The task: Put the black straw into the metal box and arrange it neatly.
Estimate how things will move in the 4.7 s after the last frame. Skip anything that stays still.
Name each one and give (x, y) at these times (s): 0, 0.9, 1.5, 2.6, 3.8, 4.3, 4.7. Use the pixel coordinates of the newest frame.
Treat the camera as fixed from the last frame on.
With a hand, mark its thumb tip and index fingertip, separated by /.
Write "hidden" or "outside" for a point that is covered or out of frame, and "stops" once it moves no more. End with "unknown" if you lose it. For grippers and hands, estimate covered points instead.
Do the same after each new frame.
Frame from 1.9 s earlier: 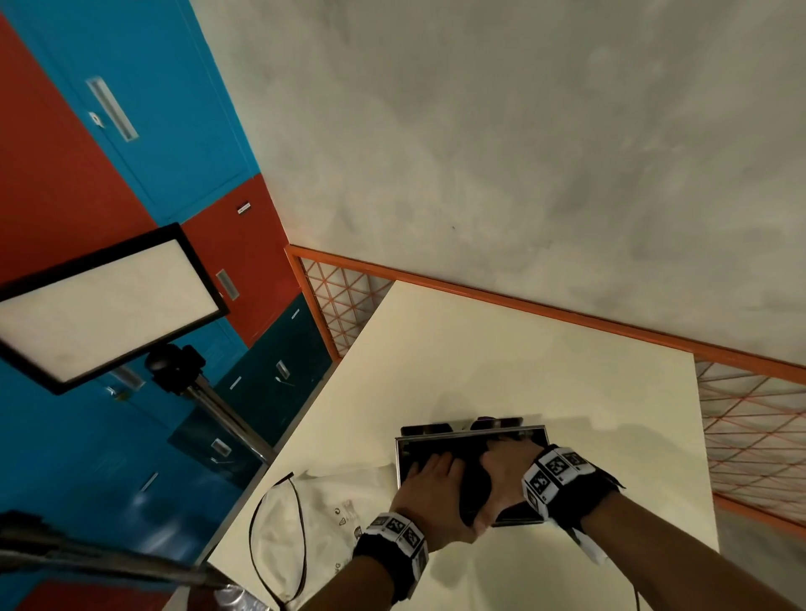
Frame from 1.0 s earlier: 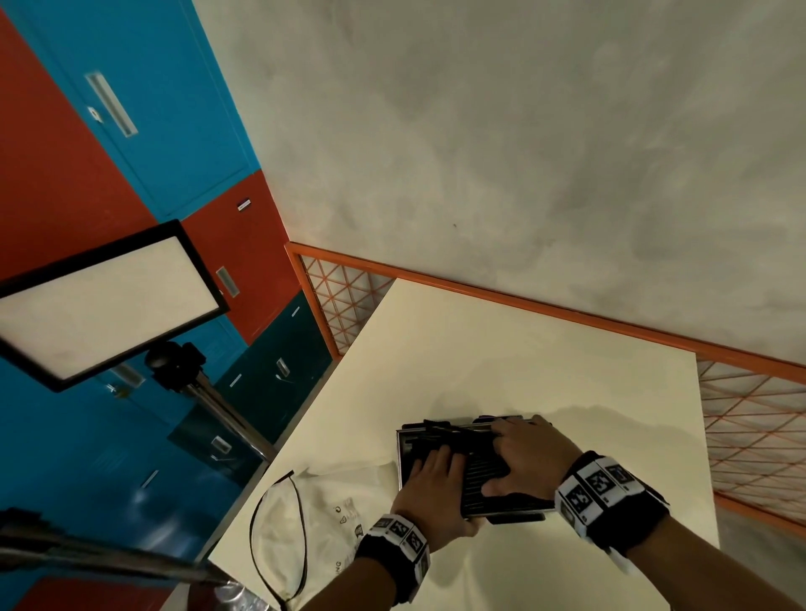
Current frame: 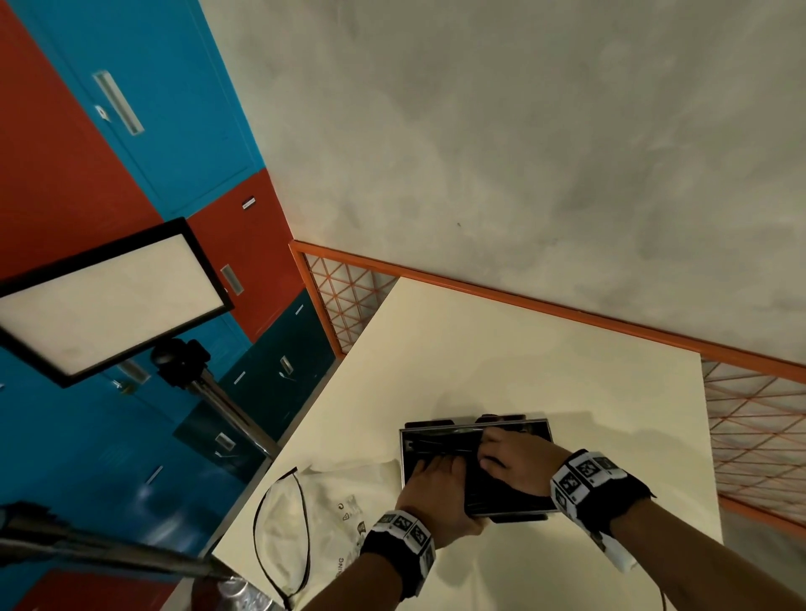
left hand: (484, 516)/(464, 466) (485, 520)/(468, 474) (483, 532)/(472, 474) (482, 531)/(471, 469) (494, 531)/(477, 469) (479, 533)/(474, 474) (482, 529)/(475, 469)
right hand: (479, 461)/(480, 462) (477, 456)/(490, 463) (479, 463)/(469, 448) (511, 476)/(506, 472) (480, 539)/(485, 471) (471, 507)/(494, 481) (486, 486)/(504, 468)

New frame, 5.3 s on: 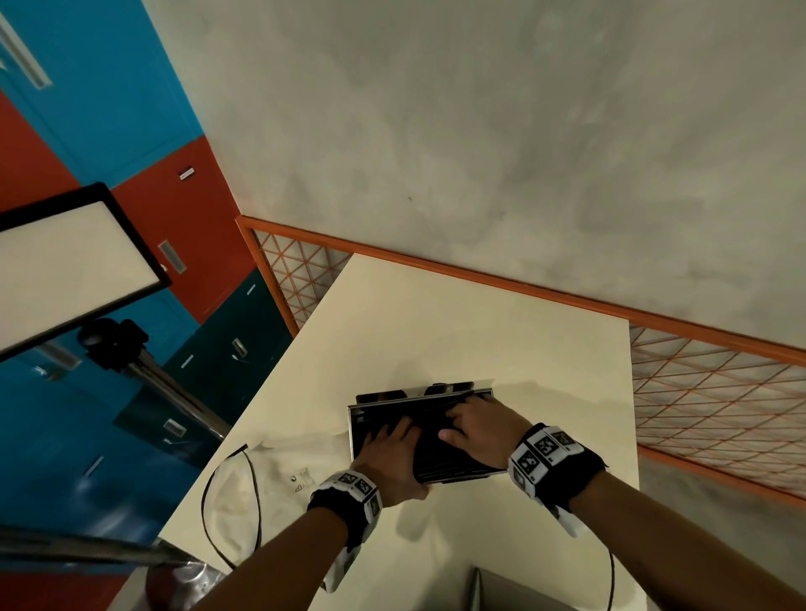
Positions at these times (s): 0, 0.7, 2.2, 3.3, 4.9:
right hand: (441, 429)/(454, 433) (473, 403)/(471, 391) (459, 416)/(464, 419) (459, 422)/(458, 419) (474, 398)/(476, 395)

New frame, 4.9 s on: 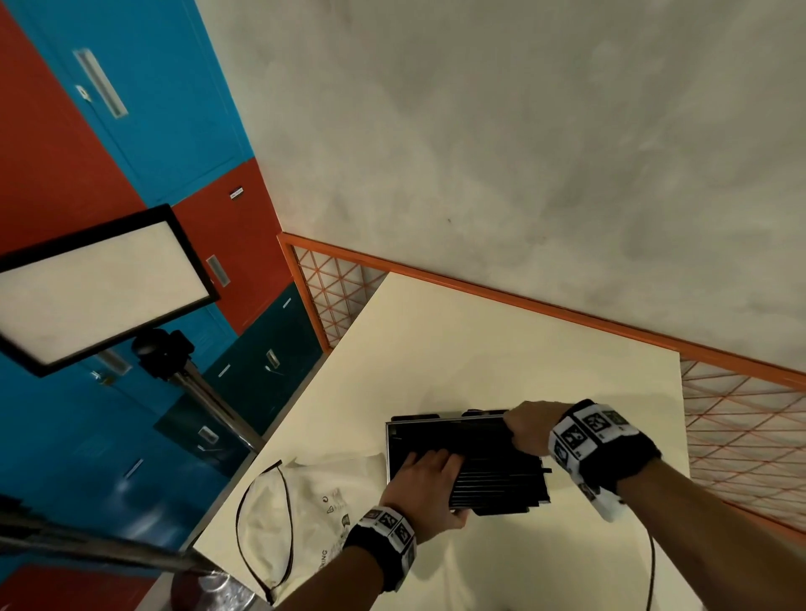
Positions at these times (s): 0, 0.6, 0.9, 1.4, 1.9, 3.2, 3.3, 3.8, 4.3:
left hand: (466, 511)/(459, 466) (467, 508)/(464, 452) (467, 510)/(463, 463) (471, 514)/(460, 462) (469, 516)/(457, 454) (471, 528)/(472, 468) (468, 528)/(471, 473) (459, 526)/(453, 462) (457, 522)/(445, 477)
right hand: (517, 431)/(518, 427) (461, 442)/(475, 437) (485, 445)/(470, 436) (463, 446)/(477, 449) (487, 517)/(472, 455) (484, 530)/(470, 475) (483, 530)/(471, 474) (471, 524)/(464, 452) (473, 529)/(473, 480)

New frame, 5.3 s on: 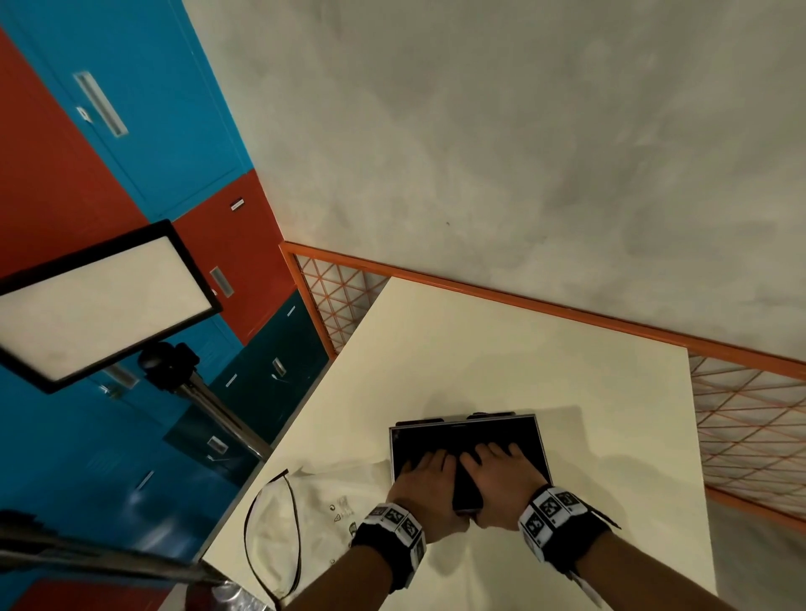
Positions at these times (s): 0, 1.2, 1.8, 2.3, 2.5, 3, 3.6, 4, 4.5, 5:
left hand: (465, 517)/(453, 463) (466, 511)/(452, 471) (467, 524)/(454, 477) (468, 518)/(456, 475) (468, 518)/(457, 473) (468, 511)/(459, 474) (470, 508)/(456, 457) (471, 513)/(462, 464) (473, 517)/(458, 483) (471, 516)/(465, 468)
right hand: (476, 516)/(466, 460) (481, 516)/(475, 473) (482, 530)/(479, 487) (485, 527)/(479, 485) (484, 528)/(479, 486) (479, 519)/(479, 480) (479, 520)/(469, 468) (480, 518)/(476, 474) (483, 524)/(471, 466) (485, 532)/(476, 495)

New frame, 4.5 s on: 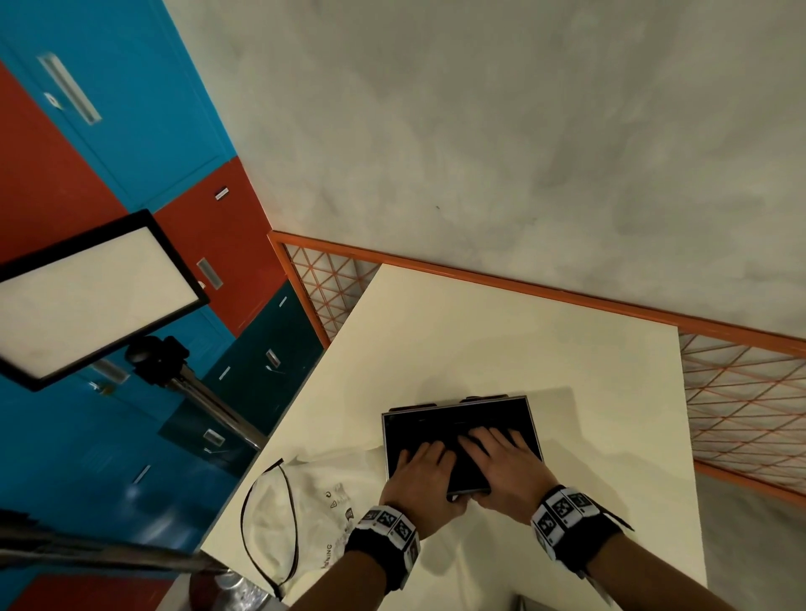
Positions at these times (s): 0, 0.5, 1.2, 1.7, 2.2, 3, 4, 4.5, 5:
left hand: (467, 498)/(452, 466) (465, 497)/(458, 451) (461, 492)/(452, 462) (462, 494)/(457, 465) (459, 497)/(454, 463) (455, 496)/(450, 476) (449, 501)/(444, 479) (453, 495)/(440, 482) (452, 491)/(437, 483)
right hand: (476, 505)/(465, 449) (479, 512)/(470, 477) (474, 502)/(463, 460) (469, 506)/(459, 476) (477, 498)/(463, 474) (485, 498)/(461, 467) (479, 504)/(472, 496) (479, 498)/(457, 473) (482, 494)/(473, 485)

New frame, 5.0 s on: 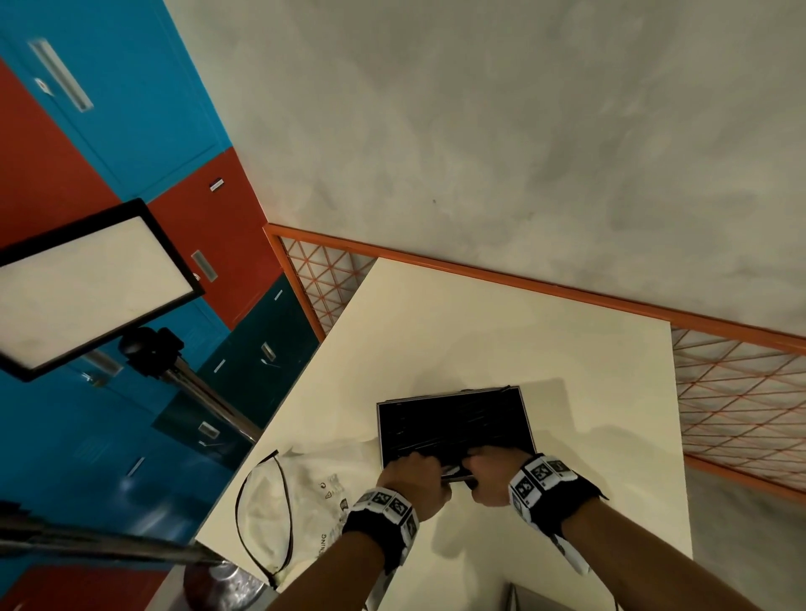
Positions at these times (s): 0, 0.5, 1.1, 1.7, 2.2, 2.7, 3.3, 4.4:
bunch of black straws: (456, 435) (455, 437) (455, 433) (449, 425) (449, 420) stops
left hand: (446, 482)/(432, 474) (446, 488)/(432, 477) (447, 485)/(433, 473) (449, 480)/(443, 458) (464, 456)/(453, 451) (448, 438)/(448, 431) (457, 442)/(453, 441) (441, 440)/(453, 425)
right hand: (476, 485)/(467, 475) (476, 494)/(470, 483) (481, 487)/(472, 479) (483, 439)/(480, 461) (502, 439)/(488, 455) (511, 414)/(510, 415) (526, 425)/(524, 418) (473, 473)/(480, 457)

